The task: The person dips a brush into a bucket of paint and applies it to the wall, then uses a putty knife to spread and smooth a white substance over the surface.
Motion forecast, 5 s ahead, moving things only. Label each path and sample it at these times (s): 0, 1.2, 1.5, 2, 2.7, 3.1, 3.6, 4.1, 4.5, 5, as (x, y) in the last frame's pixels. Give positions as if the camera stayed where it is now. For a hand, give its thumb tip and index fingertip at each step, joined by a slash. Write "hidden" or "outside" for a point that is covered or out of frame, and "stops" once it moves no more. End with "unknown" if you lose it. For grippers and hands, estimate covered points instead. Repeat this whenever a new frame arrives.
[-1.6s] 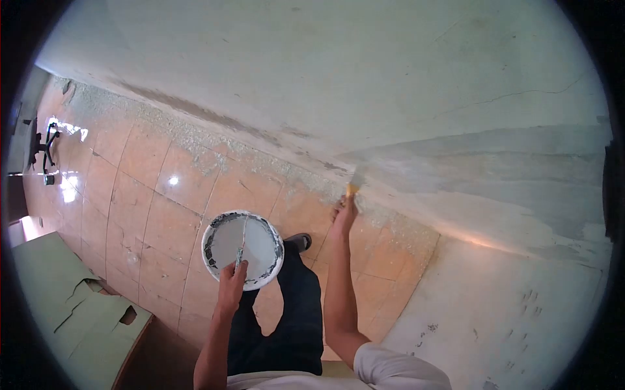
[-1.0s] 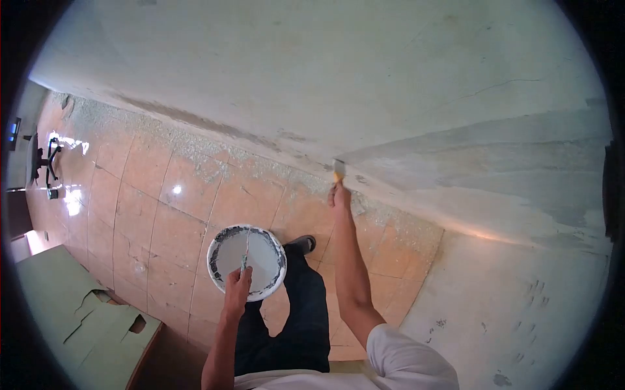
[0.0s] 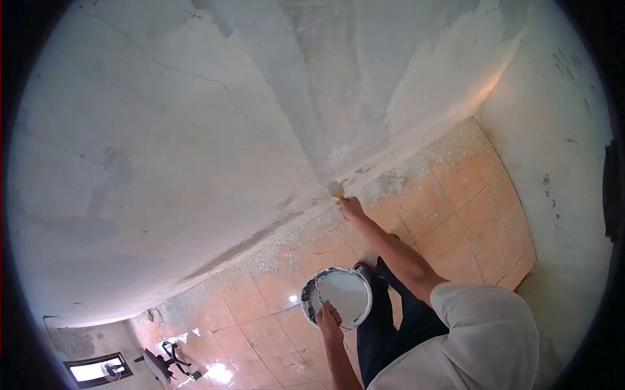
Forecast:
yellow-handled paintbrush: (339, 196) (329, 161) (326, 159) hidden (329, 35) (336, 11) outside (334, 41) (326, 64) (421, 249)
left hand: (327, 302)/(329, 312) (330, 309)/(335, 319) (327, 296)/(333, 304) (327, 305)/(334, 316) (325, 306)/(333, 314) (326, 304)/(334, 314) (324, 301)/(332, 311) (327, 301)/(335, 311) (327, 301)/(335, 311) (333, 315)/(344, 323)
right hand: (339, 191)/(336, 200) (331, 165)/(332, 179) (324, 162)/(324, 173) unknown

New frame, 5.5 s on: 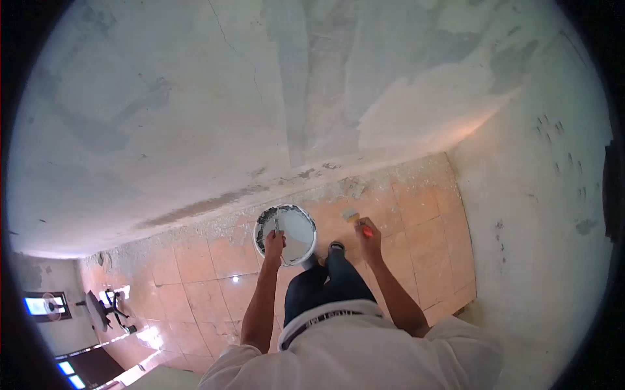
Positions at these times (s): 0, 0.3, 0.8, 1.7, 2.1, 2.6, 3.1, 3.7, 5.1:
yellow-handled paintbrush: (355, 219) (320, 246) (306, 237) (288, 228) (301, 236) (301, 239) (300, 241) (302, 245) hidden
left hand: (281, 229)/(283, 236) (285, 236)/(287, 241) (277, 233)/(279, 237) (302, 303)/(298, 301) (311, 321)/(302, 316) (301, 305)/(297, 301) stops
right hand: (356, 223)/(357, 225) (322, 250)/(323, 253) (308, 240)/(310, 240) (289, 229)/(289, 226) (306, 238)/(305, 233) (303, 241)/(302, 237) (302, 242)/(302, 238) (305, 247)/(308, 245) unknown

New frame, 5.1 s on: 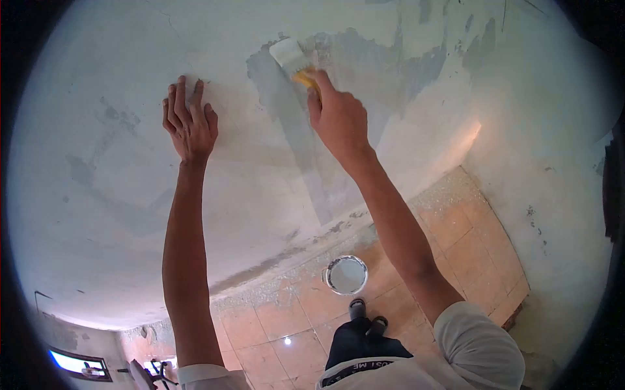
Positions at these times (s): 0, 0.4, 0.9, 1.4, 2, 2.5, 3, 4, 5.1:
yellow-handled paintbrush: (304, 76) (301, 58) (310, 93) (321, 91) (330, 117) (328, 167) (301, 86) (320, 59) (344, 87)
left hand: (206, 103)/(199, 82) (219, 106)/(217, 86) (219, 107)/(216, 86) (225, 104)/(223, 83) (229, 104)/(225, 84) (224, 102)/(222, 82) (222, 97)/(221, 77) (222, 96)/(221, 77) (225, 91)/(227, 70)
right hand: (315, 98)/(314, 78) (317, 82)/(317, 64) (322, 104)/(324, 91) (331, 108)/(329, 95) (337, 135)/(334, 125) (333, 170)/(331, 167) (311, 97)/(308, 86) (326, 55)/(331, 50) (351, 80)/(349, 77)

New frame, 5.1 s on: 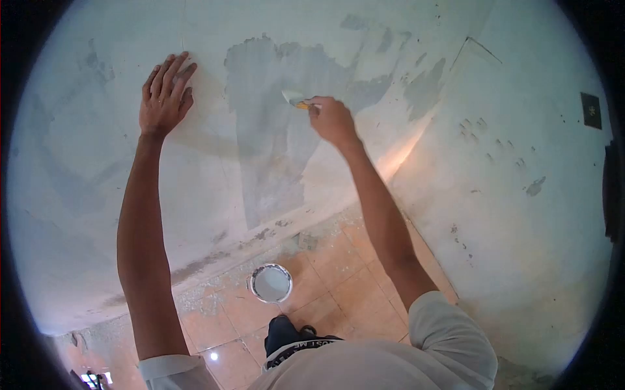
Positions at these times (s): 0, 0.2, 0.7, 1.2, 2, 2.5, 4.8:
yellow-handled paintbrush: (304, 104) (306, 59) (300, 62) (285, 89) (284, 171) (287, 62) (275, 277)
left hand: (183, 85)/(193, 63) (186, 85)/(196, 64) (186, 85)/(195, 64) (186, 85)/(195, 63) (186, 83)/(196, 64) (188, 83)/(198, 63) (213, 155)/(214, 147)
right hand: (312, 100)/(310, 96) (321, 56)/(317, 55) (306, 76)/(302, 69) (289, 104)/(293, 89) (286, 181)/(285, 172) (295, 78)/(293, 64) (273, 277)/(274, 276)

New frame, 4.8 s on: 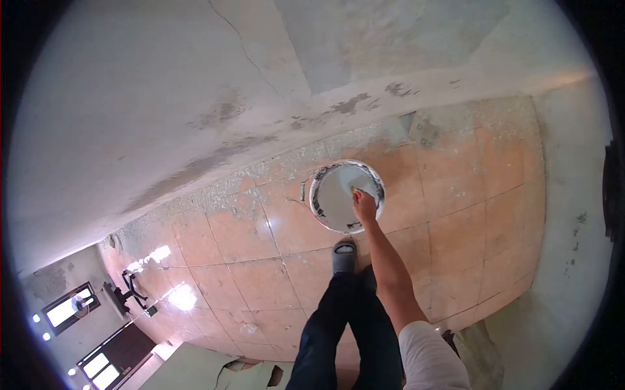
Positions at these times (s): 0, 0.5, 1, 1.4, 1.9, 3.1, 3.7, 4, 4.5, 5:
yellow-handled paintbrush: (355, 192) (360, 208) (365, 225) (366, 226) (366, 234) (363, 244) (385, 253) (490, 299) hidden hidden

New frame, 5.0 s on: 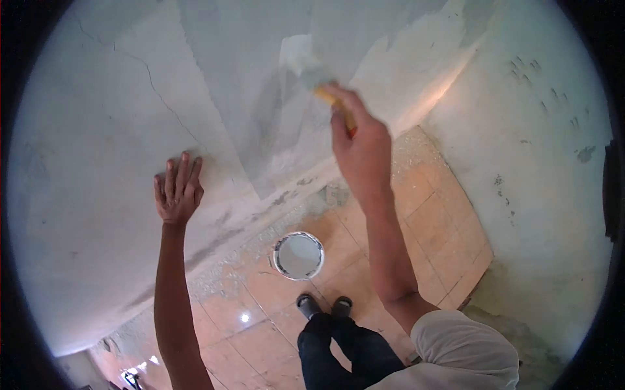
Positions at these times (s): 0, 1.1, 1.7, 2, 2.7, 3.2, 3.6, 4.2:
yellow-handled paintbrush: (325, 92) (313, 148) (293, 182) (293, 114) (281, 145) (287, 202) (285, 183) (288, 195)
right hand: (336, 112)/(330, 91) (323, 159)/(317, 144) (300, 183)/(295, 175) (301, 142)/(291, 120) (286, 166)/(279, 150) (290, 207)/(288, 200) (288, 197)/(285, 186) (291, 204)/(290, 197)

